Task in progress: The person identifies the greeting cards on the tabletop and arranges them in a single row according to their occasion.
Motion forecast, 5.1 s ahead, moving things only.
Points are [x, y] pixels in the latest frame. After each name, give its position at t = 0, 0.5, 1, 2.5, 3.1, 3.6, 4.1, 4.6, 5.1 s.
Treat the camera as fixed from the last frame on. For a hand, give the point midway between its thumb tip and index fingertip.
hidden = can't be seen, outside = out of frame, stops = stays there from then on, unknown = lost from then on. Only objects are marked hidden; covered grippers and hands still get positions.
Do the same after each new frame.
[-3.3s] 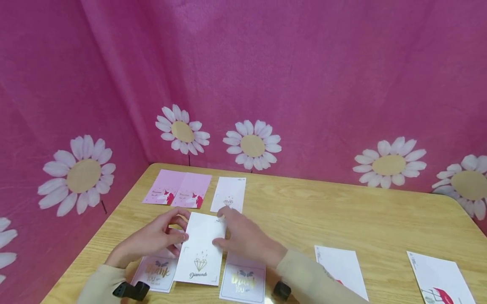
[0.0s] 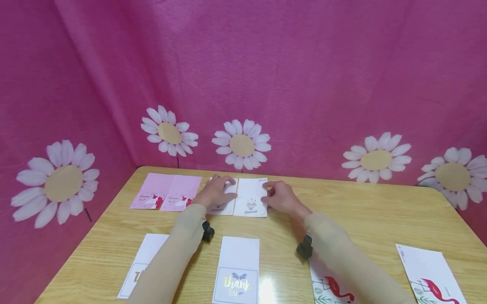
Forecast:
white thank-you card: [238, 268] [238, 268] [238, 268] [238, 268] [239, 267] [241, 265] [242, 263] [243, 253] [256, 233]
left hand: [240, 187] [240, 188] [240, 187] [231, 237] [233, 249] [230, 249] [230, 250] [235, 234] [244, 219]
right hand: [265, 191] [263, 194] [262, 192] [262, 220] [259, 250] [262, 249] [263, 249] [266, 235] [275, 217]

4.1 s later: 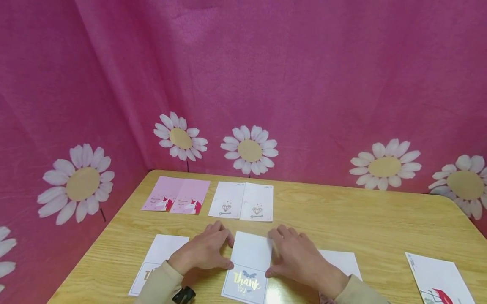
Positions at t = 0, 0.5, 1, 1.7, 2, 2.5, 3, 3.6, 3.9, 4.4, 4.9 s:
white thank-you card: [249, 266] [249, 255] [263, 236] [283, 218] [293, 211] [300, 205] stops
left hand: [237, 252] [242, 237] [251, 222] [269, 207] [278, 203] [288, 197] [291, 198] [289, 200] stops
right hand: [269, 253] [272, 238] [282, 221] [300, 209] [309, 203] [316, 199] [312, 198] [309, 202] [309, 203] stops

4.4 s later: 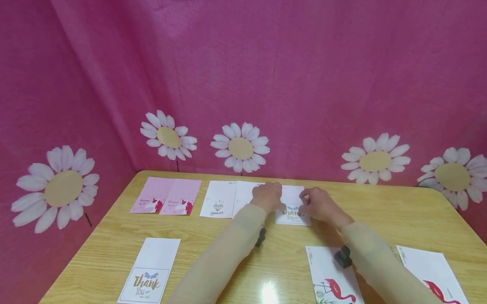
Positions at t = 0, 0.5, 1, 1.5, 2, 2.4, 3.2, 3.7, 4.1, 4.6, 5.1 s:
white thank-you card: [151, 269] [151, 269] [151, 269] [151, 269] [151, 269] [151, 269] [145, 272] [165, 268] [190, 276] [207, 279] [223, 266]
left hand: [282, 201] [281, 200] [280, 200] [284, 193] [261, 196] [229, 215] [167, 241] [178, 247] [199, 253] [211, 253] [215, 248]
right hand: [300, 202] [300, 203] [300, 204] [302, 199] [297, 199] [284, 210] [250, 228] [231, 238] [224, 248] [233, 254] [247, 246]

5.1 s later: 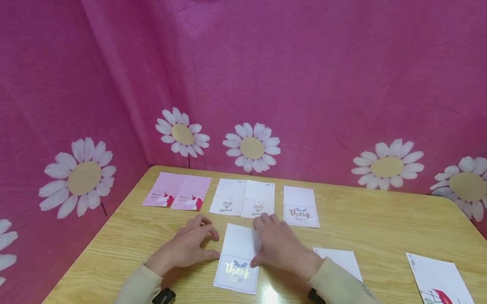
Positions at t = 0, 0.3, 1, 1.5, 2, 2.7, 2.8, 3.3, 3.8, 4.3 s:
white thank-you card: [239, 257] [248, 256] [261, 254] [272, 242] [289, 228] [320, 217] [322, 216] [331, 208] [341, 205] [337, 206]
left hand: [224, 244] [235, 241] [248, 237] [255, 227] [272, 215] [301, 205] [304, 204] [313, 200] [313, 199] [316, 208]
right hand: [255, 244] [262, 243] [273, 237] [282, 223] [304, 214] [333, 206] [336, 205] [343, 202] [352, 197] [348, 199]

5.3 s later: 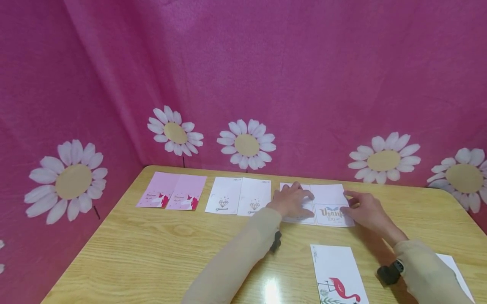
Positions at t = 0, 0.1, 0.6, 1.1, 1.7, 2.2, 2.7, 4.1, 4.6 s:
white flamingo greeting card: [338, 275] [338, 275] [338, 275] [338, 275] [338, 275] [338, 275] [338, 275] [342, 274] [348, 258]
left hand: [314, 204] [314, 203] [314, 204] [314, 204] [313, 204] [316, 204] [318, 246] [331, 248] [332, 228]
right hand: [341, 198] [341, 198] [338, 205] [337, 202] [336, 204] [338, 205] [340, 244] [341, 257] [352, 238]

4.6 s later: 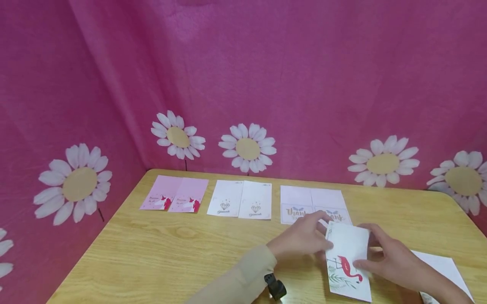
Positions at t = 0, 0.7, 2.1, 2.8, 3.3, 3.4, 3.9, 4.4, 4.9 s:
white flamingo greeting card: [348, 259] [366, 220] [378, 208] [376, 213] stops
white flamingo greeting card: [443, 272] [443, 272] [443, 272] [443, 272] [443, 272] [443, 272] [437, 270] [419, 268] [396, 266]
left hand: [332, 230] [345, 205] [362, 214] [363, 218] [363, 217] [363, 216] [398, 241] [386, 251] [376, 246]
right hand: [352, 240] [378, 219] [392, 211] [387, 215] [387, 217] [389, 216] [416, 249] unknown

